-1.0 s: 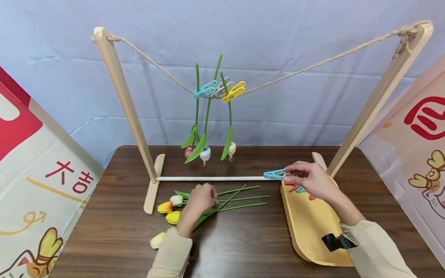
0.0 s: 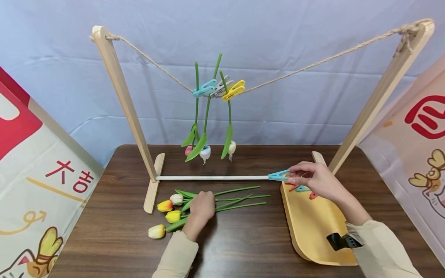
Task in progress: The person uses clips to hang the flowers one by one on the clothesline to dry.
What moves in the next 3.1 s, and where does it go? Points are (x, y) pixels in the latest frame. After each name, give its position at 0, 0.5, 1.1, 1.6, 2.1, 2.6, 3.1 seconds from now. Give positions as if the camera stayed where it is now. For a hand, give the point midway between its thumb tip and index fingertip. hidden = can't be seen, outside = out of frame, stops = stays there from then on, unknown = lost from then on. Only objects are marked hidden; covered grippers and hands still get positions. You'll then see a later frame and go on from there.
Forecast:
light blue clothespin: (279, 175) (287, 174) (286, 176) (289, 176) (283, 161) (266, 104) hidden
pale yellow tulip: (202, 214) (203, 191) (226, 158) (238, 134) (237, 124) (238, 122) hidden
left hand: (216, 206) (207, 190) (230, 159) (244, 135) (243, 125) (244, 124) unknown
right hand: (294, 175) (301, 175) (301, 176) (303, 176) (297, 160) (282, 105) unknown

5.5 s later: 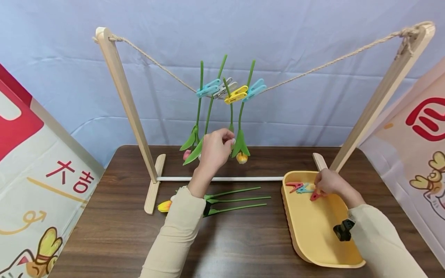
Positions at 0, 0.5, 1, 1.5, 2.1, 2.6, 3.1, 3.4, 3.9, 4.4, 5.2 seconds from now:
red clothespin: (316, 195) (312, 188) (309, 181) (270, 178) (263, 180) (260, 178) (283, 176) (293, 182) (304, 181) (304, 182) (301, 164)
bright yellow tulip: (218, 211) (218, 211) (218, 211) (218, 211) (218, 211) (218, 211) (218, 211) (216, 211) (216, 209) (246, 170) (253, 131)
left hand: (239, 138) (238, 143) (244, 153) (263, 181) (260, 180) (257, 180) (229, 209) (223, 211) (222, 205) (250, 168) (254, 134)

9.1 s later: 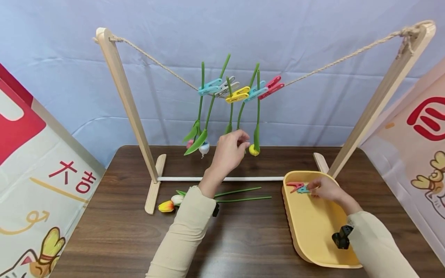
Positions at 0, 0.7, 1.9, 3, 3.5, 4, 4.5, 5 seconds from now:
light blue clothespin: (305, 189) (307, 179) (264, 171) (268, 171) (293, 181) (303, 184) (306, 185) (307, 185)
orange-red tulip: (216, 195) (216, 195) (216, 195) (216, 195) (216, 195) (210, 195) (225, 184) (254, 154)
left hand: (255, 141) (259, 156) (262, 175) (256, 174) (220, 192) (218, 194) (229, 182) (254, 155)
right hand: (314, 190) (315, 178) (278, 170) (283, 173) (307, 181) (317, 184) (321, 185) (322, 185)

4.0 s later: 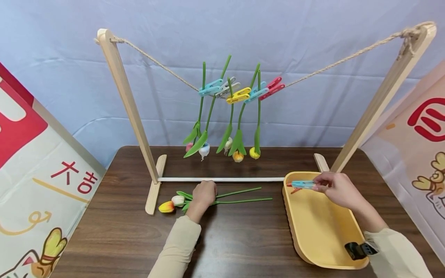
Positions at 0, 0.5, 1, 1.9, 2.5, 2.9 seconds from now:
light blue clothespin: (303, 185) (307, 186) (308, 185) (304, 149) (301, 91) hidden
orange-red tulip: (211, 196) (225, 185) (255, 155) (266, 133) (267, 131) hidden
left hand: (218, 195) (230, 183) (255, 156) (266, 139) (268, 138) unknown
right hand: (318, 185) (322, 186) (322, 185) (320, 150) (320, 92) unknown

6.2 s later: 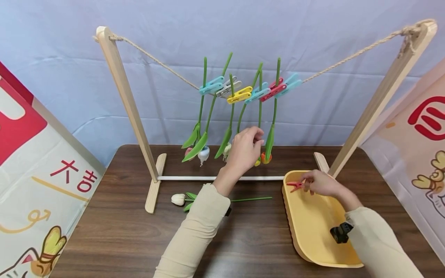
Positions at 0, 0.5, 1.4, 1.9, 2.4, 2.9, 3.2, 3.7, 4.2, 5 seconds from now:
red clothespin: (295, 185) (295, 187) (294, 168) (268, 177) (267, 177) (278, 177) (289, 180) (295, 182) (303, 179) (307, 179)
white tulip: (232, 201) (232, 201) (232, 201) (232, 201) (232, 201) (232, 201) (232, 201) (221, 201) (226, 195) (271, 147)
left hand: (269, 138) (268, 139) (266, 161) (268, 182) (266, 182) (249, 182) (232, 197) (224, 199) (227, 195) (271, 150)
right hand: (305, 184) (300, 195) (305, 172) (283, 178) (279, 174) (290, 176) (301, 180) (307, 181) (316, 179) (319, 178)

